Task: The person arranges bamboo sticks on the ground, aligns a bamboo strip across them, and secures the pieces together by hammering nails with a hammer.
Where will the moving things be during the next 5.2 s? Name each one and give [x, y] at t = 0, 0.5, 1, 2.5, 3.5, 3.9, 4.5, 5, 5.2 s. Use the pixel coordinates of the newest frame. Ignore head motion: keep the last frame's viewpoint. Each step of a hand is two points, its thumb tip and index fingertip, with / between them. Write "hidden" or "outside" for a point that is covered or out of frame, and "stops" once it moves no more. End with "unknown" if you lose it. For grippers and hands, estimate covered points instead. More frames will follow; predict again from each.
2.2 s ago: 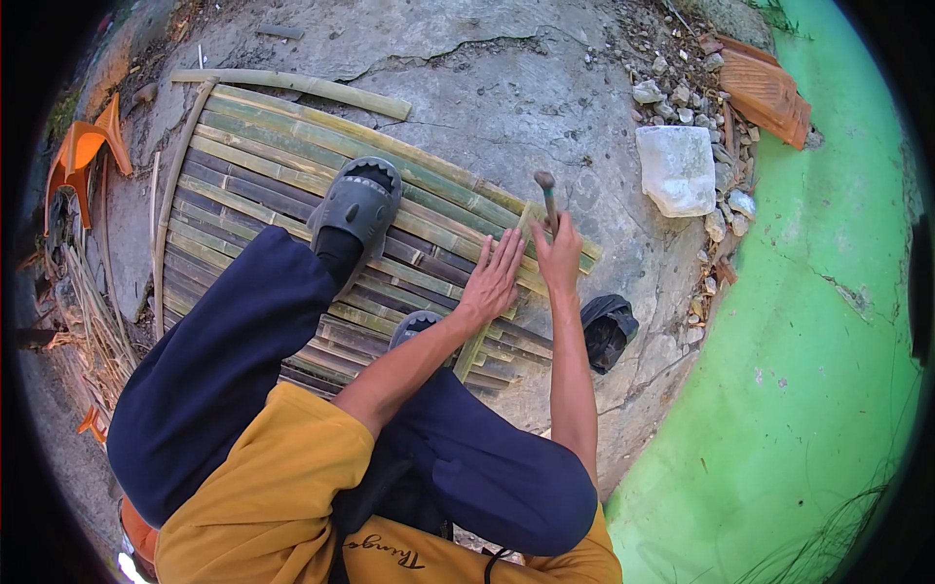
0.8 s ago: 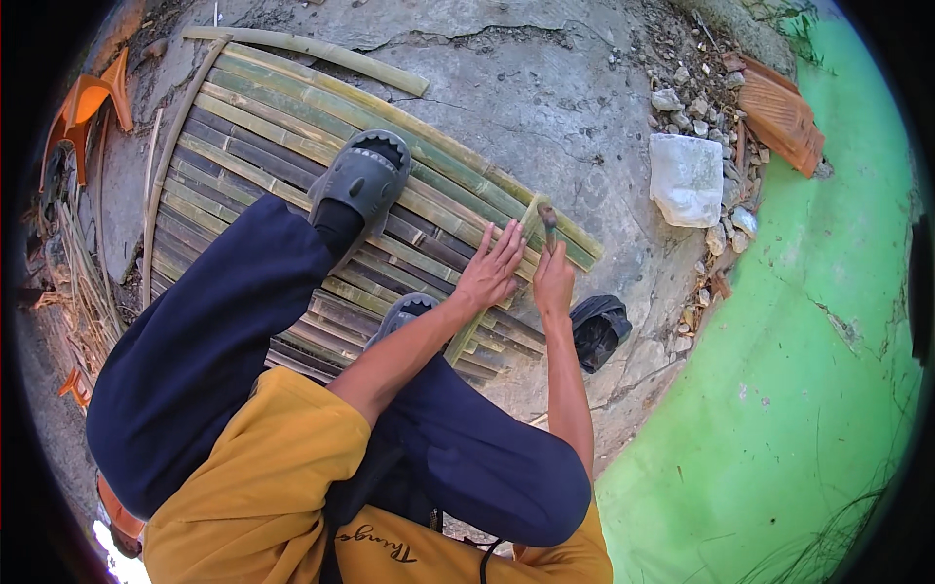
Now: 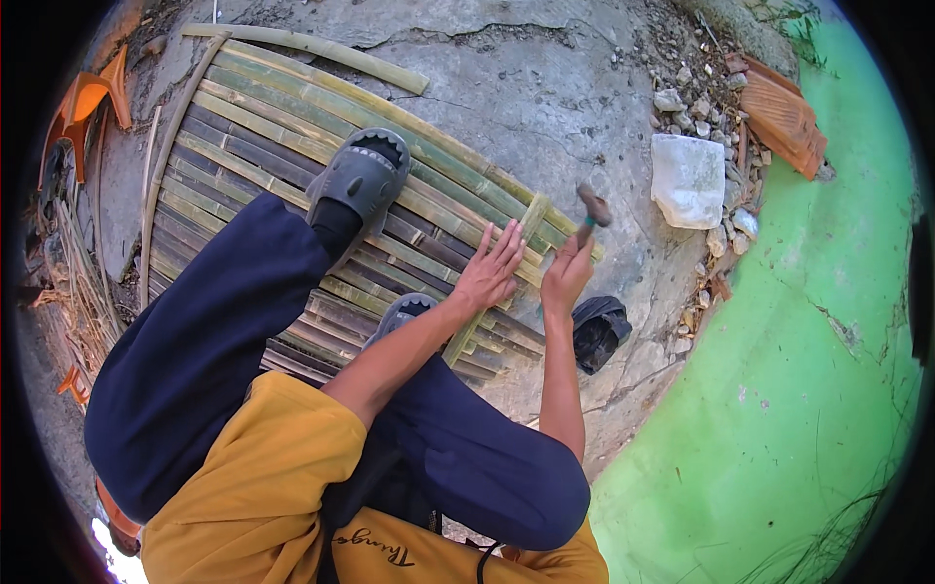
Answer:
claw hammer with teal handle: [584, 232] [572, 238] [581, 246] [512, 369] [513, 366] [549, 322] [600, 240] [621, 259] [564, 236]
left hand: [516, 278]/[523, 236] [525, 278]/[534, 236] [518, 274]/[527, 235] [537, 199]/[531, 181] [533, 204]/[535, 180] [536, 229]/[533, 168] [507, 290]/[510, 239] [515, 293]/[517, 250] [511, 290]/[512, 249]
right hand: [566, 234]/[567, 234] [569, 240]/[572, 238] [574, 241]/[579, 235] [509, 360]/[500, 366] [509, 361]/[500, 366] [541, 325]/[537, 320] [586, 240]/[581, 244] [592, 249]/[587, 245] [560, 239]/[563, 236]

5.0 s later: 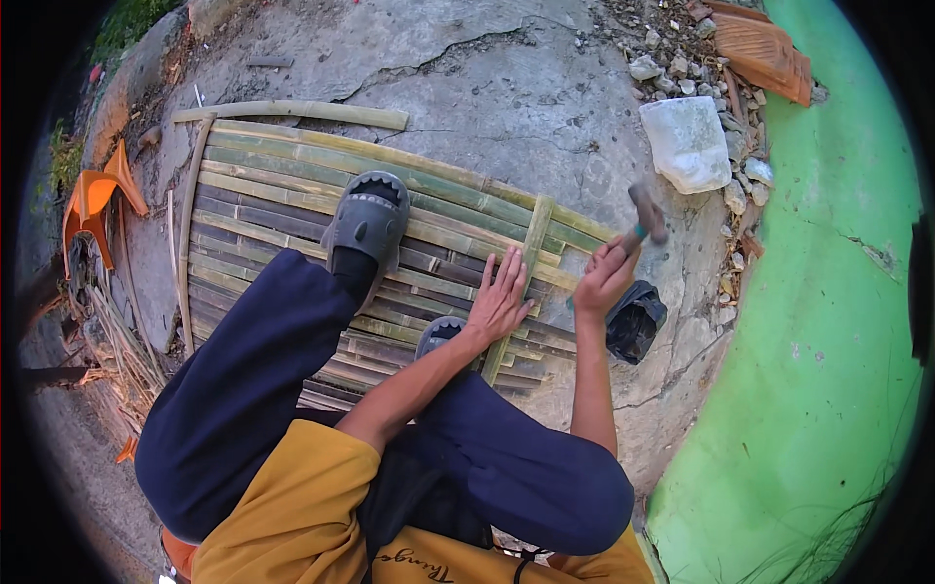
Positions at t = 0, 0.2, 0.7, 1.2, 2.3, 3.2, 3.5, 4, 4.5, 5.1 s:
claw hammer with teal handle: [630, 242] [570, 234] [608, 231] [562, 240] [560, 383] [492, 375] [513, 387] [502, 379] [511, 383] [629, 308]
left hand: [539, 300]/[531, 259] [535, 299]/[526, 259] [526, 298]/[516, 260] [540, 304]/[530, 267] [534, 197]/[527, 181] [535, 184]/[531, 175] [534, 183]/[534, 176] [532, 190]/[535, 178] [529, 190]/[534, 179] [532, 233]/[537, 184]
right hand: [598, 240]/[595, 237] [565, 237]/[569, 234] [582, 232]/[578, 230] [573, 242]/[575, 239] [556, 381]/[545, 386] [465, 370]/[485, 375] [479, 389]/[499, 392] [479, 380]/[497, 378] [506, 371]/[512, 377] [618, 306]/[621, 304]

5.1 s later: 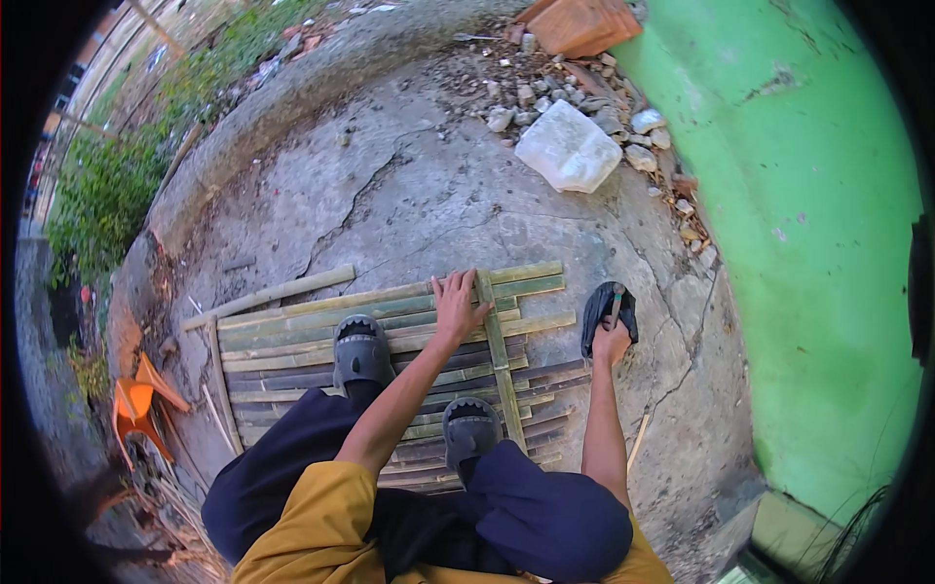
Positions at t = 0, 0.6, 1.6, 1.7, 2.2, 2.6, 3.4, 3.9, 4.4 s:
claw hammer with teal handle: [614, 312] [621, 326] [568, 409] [572, 396] [548, 320] [530, 277] [531, 282] [595, 304] [580, 314]
left hand: [491, 304]/[471, 265] [496, 311]/[466, 267] [514, 426]/[514, 412] [526, 404]/[524, 393] [501, 332]/[493, 311] [481, 304]/[468, 287] [479, 293]/[466, 277] unknown
right hand: [603, 317]/[605, 314] [608, 334]/[612, 333] [556, 413]/[559, 416] [554, 395]/[560, 398] [527, 323]/[536, 327] [510, 283]/[516, 285] [517, 284]/[525, 286] [574, 310]/[581, 312] [561, 323]/[571, 325]

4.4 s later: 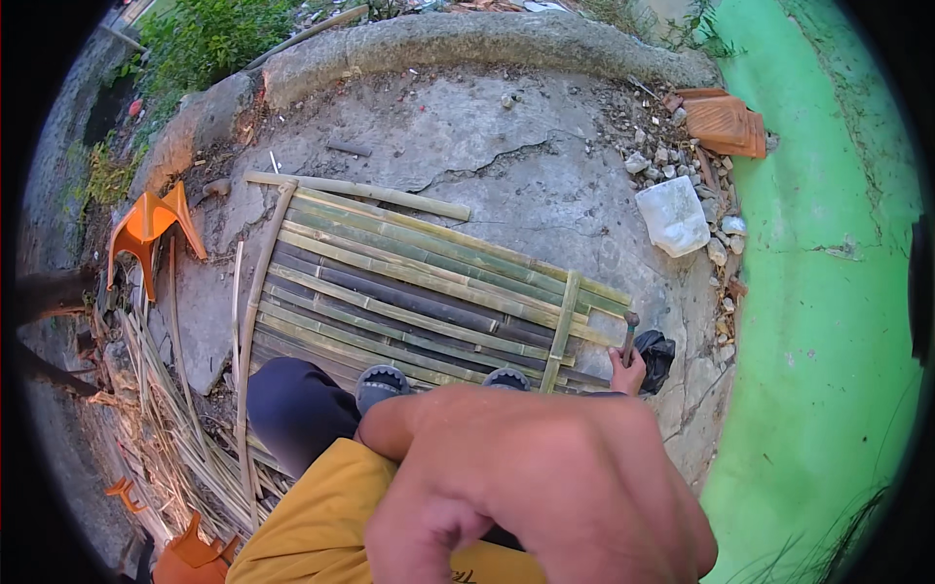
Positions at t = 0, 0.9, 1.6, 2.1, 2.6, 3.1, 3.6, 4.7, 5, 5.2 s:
claw hammer with teal handle: [628, 343] [643, 459] [560, 527] [518, 527] [507, 531] [487, 524] [508, 525] [547, 482] [531, 500] [510, 515]
left hand: outside [522, 206]/[517, 193] [524, 344]/[523, 306] [529, 334]/[531, 299] [544, 414]/[572, 400] [541, 414]/[567, 397] [542, 402]/[558, 343] [530, 407]/[556, 340] [535, 402]/[570, 358] [532, 432]/[557, 416]
right hand: [611, 343]/[616, 349] [625, 463]/[626, 470] [547, 524]/[548, 528] [512, 525]/[511, 531] [501, 526]/[500, 530] [481, 519]/[488, 524] [499, 522]/[500, 525] [541, 478]/[539, 477] [527, 493]/[517, 497] [507, 511]/[505, 513]

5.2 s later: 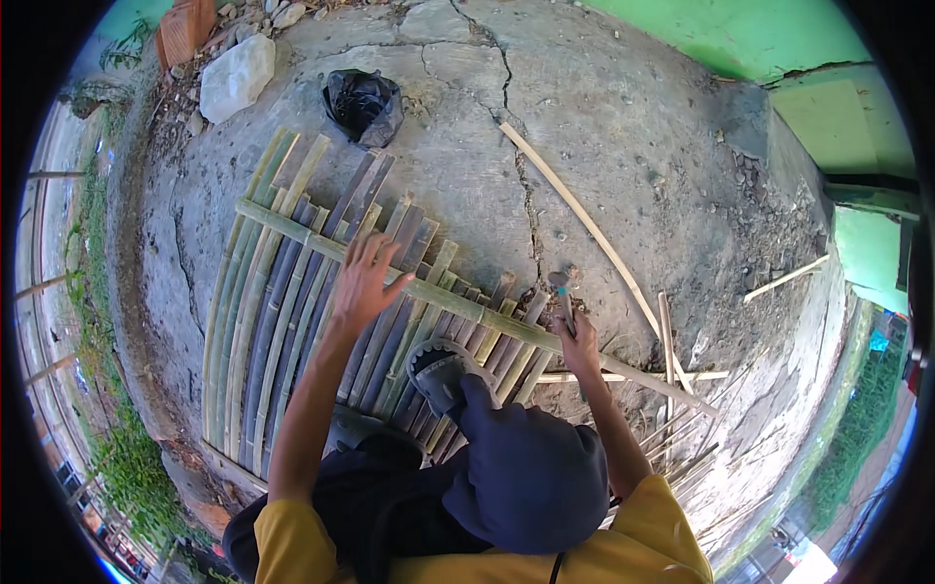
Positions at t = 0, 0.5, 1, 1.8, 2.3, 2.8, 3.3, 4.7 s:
claw hammer with teal handle: [567, 310] [584, 333] [584, 340] [592, 335] [455, 238] [373, 226] [372, 230] [386, 241]
left hand: [410, 272]/[395, 235] [461, 308]/[456, 264] [463, 308]/[457, 272] [505, 317]/[497, 275] [500, 312]/[494, 280] [369, 266]/[336, 256] [381, 258]/[345, 245] [388, 264]/[352, 248]
right hand: [556, 314]/[563, 315] [577, 336]/[580, 337] [570, 344]/[578, 336] [580, 338]/[586, 330] [436, 257]/[447, 254] [365, 240]/[370, 233] [362, 242]/[371, 232] [378, 249]/[385, 238]

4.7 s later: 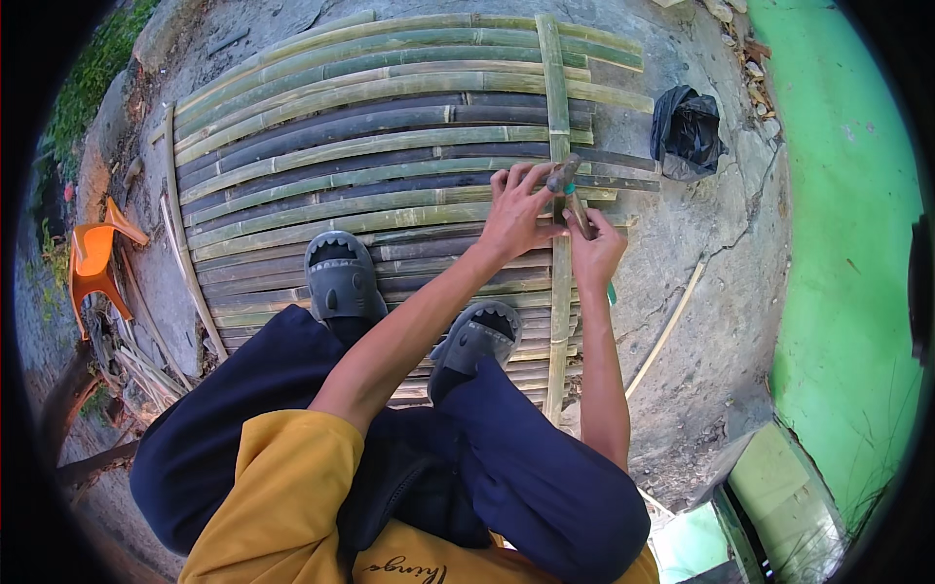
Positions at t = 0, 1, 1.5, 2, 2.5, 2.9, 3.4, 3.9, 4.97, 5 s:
claw hammer with teal handle: [579, 215] [600, 248] [587, 259] [592, 249] [579, 247] [584, 242] [577, 245] [606, 266] [591, 259] [593, 255]
left hand: [560, 228]/[563, 186] [569, 214]/[558, 206] stops
right hand: [567, 210]/[578, 211] [594, 255]/[593, 242] [575, 260]/[577, 252] [581, 259]/[579, 251] [570, 252]/[573, 255] [568, 254]/[573, 252] [572, 258]/[578, 256] [588, 259]/[591, 253] [576, 253]/[579, 250] [575, 250]/[578, 248]

